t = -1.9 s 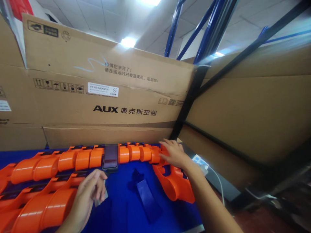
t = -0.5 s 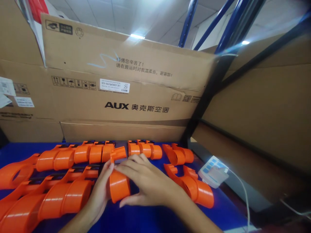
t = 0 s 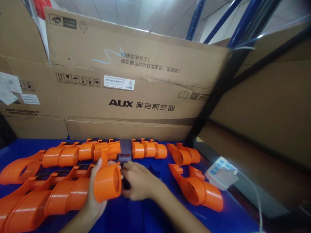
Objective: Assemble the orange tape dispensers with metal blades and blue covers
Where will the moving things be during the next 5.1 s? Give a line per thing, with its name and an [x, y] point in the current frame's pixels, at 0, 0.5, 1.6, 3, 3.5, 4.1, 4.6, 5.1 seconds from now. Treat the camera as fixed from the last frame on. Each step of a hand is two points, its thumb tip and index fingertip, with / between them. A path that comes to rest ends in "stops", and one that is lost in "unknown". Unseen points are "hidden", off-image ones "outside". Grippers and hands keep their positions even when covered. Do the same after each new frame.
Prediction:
orange tape dispenser: [117, 180] [110, 180] [123, 187] [117, 190] [122, 188] [128, 193] [122, 186] [124, 188]
metal blade: hidden [123, 167] [138, 153] [138, 154] [139, 152] [129, 154] [123, 152] [124, 152]
right hand: [122, 193]/[119, 177] [122, 179]/[122, 179] [140, 152]/[139, 158] [142, 153]/[141, 158] [140, 153]/[139, 159] [134, 161]/[130, 152] [137, 169]/[130, 163] [137, 170]/[136, 170]

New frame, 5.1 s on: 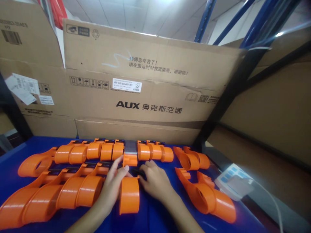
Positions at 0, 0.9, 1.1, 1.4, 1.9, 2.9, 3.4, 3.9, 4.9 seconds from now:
orange tape dispenser: [129, 189] [134, 197] [133, 196] [130, 196] [130, 194] [129, 202] [128, 203] [129, 203] [129, 208]
black blade holder clip: [138, 173] [136, 161] [135, 160] [134, 160] [131, 158] [130, 163] [130, 163] [130, 164] [134, 168]
small blue end cap: hidden hidden hidden hidden [148, 171] [141, 166] [140, 167] [139, 169] [142, 171]
left hand: [127, 164]/[124, 155] [134, 170]/[130, 158] [131, 168]/[129, 160] [129, 168]/[129, 160] [129, 168]/[127, 161] [131, 167]/[129, 163] [131, 167]/[129, 163] [131, 167]/[129, 162] [136, 171]/[133, 160]
right hand: [142, 172]/[141, 172] [142, 163]/[138, 159] [148, 161]/[143, 159] [155, 185]/[150, 176] [148, 179]/[146, 172] [141, 166]/[145, 171] [140, 168]/[144, 176] [140, 171]/[144, 177] [144, 166]/[139, 155]

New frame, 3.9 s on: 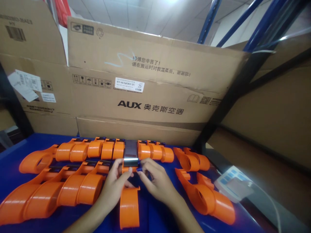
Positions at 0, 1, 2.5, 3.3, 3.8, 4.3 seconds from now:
orange tape dispenser: [129, 202] [130, 207] [128, 203] [124, 202] [126, 206] [137, 196]
small blue end cap: [139, 168] [143, 171] [128, 166] [124, 162] [126, 166] [125, 163]
blue plastic cover: hidden hidden [148, 188] [141, 170] [143, 172] [149, 160]
left hand: [132, 166]/[129, 161] [137, 170]/[134, 159] [126, 161]/[139, 169] [123, 157]/[139, 166] [125, 159]/[141, 177] [127, 162]/[131, 159]
right hand: [140, 170]/[144, 176] [146, 165]/[141, 154] [154, 179]/[150, 174] [147, 160]/[142, 157] [146, 164]/[141, 158] [151, 162]/[150, 156]

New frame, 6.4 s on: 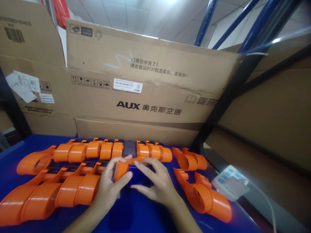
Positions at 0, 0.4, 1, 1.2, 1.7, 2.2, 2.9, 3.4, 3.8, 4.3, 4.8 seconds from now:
orange tape dispenser: [131, 168] [130, 168] [145, 190] [142, 191] [148, 163] [183, 149] [176, 153] [177, 156] stops
orange tape dispenser: [198, 195] [198, 195] [198, 195] [198, 195] [198, 195] [198, 195] [198, 195] [198, 195] [187, 191] [169, 191] [134, 200]
black blade holder clip: [115, 172] [114, 172] [129, 172] [123, 165] [125, 150] [180, 138] hidden hidden hidden hidden hidden
blue plastic cover: [138, 176] [137, 176] [140, 173] [136, 168] hidden hidden hidden hidden hidden hidden hidden
left hand: [130, 172]/[125, 161] [129, 170]/[124, 163] [133, 182]/[130, 158] [129, 171]/[126, 160] [119, 160]/[124, 158] [121, 162]/[128, 160] [124, 166]/[131, 166] [131, 172]/[135, 172] [136, 178]/[138, 178] [137, 180]/[140, 168] [134, 174]/[135, 171]
right hand: [134, 185]/[136, 162] [133, 186]/[134, 162] [146, 169]/[136, 170] [152, 166]/[137, 161] [159, 160]/[155, 158] [179, 145]/[184, 151] [174, 150]/[183, 149] [185, 167]/[189, 164] [187, 181]/[190, 181] [165, 181]/[167, 179] [154, 181]/[154, 181]

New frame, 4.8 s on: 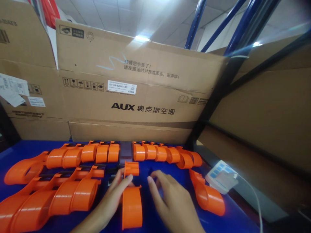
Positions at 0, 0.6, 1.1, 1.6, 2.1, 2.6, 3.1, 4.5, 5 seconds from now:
orange tape dispenser: [132, 201] [136, 204] [108, 189] [108, 188] [110, 190] [124, 195] [123, 195] [126, 193] [121, 192]
metal blade: hidden hidden hidden hidden [139, 170] [144, 154] [140, 156] [128, 156] [125, 156]
left hand: [131, 174]/[132, 172] [135, 178]/[135, 179] [108, 160]/[112, 174] [106, 159]/[112, 173] [112, 159]/[113, 170] [124, 163]/[124, 164] [122, 163]/[124, 165] [124, 163]/[126, 174] unknown
right hand: [151, 180]/[150, 180] [156, 180]/[158, 181] [134, 177]/[123, 179] [120, 198]/[121, 183] [131, 173]/[133, 173] [142, 156]/[142, 151] [140, 158]/[140, 155] [136, 163]/[131, 159] [132, 178]/[118, 174]

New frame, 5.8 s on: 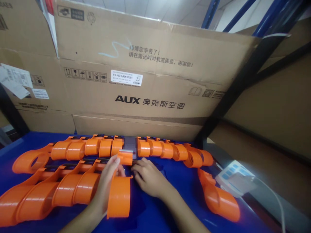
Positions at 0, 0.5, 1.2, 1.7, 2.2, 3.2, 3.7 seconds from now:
orange tape dispenser: [119, 191] [129, 198] [134, 198] [133, 199] [132, 200] [125, 199] [126, 200]
metal blade: [126, 151] [134, 161] [134, 163] [132, 163] [132, 163] [128, 158] [129, 159]
black blade holder clip: [133, 170] [150, 162] [137, 166] [136, 166] [135, 166] [128, 162] [129, 162]
left hand: [121, 159]/[121, 170] [130, 164]/[131, 166] [134, 173]/[133, 166] [134, 173]/[132, 165] [135, 172]/[133, 165] [129, 166]/[127, 166] [131, 166]/[129, 167]
right hand: [136, 173]/[132, 175] [147, 160]/[148, 160] [144, 170]/[138, 165] [142, 169]/[136, 164] [142, 170]/[136, 165] [159, 163]/[163, 165] [155, 165]/[157, 166]

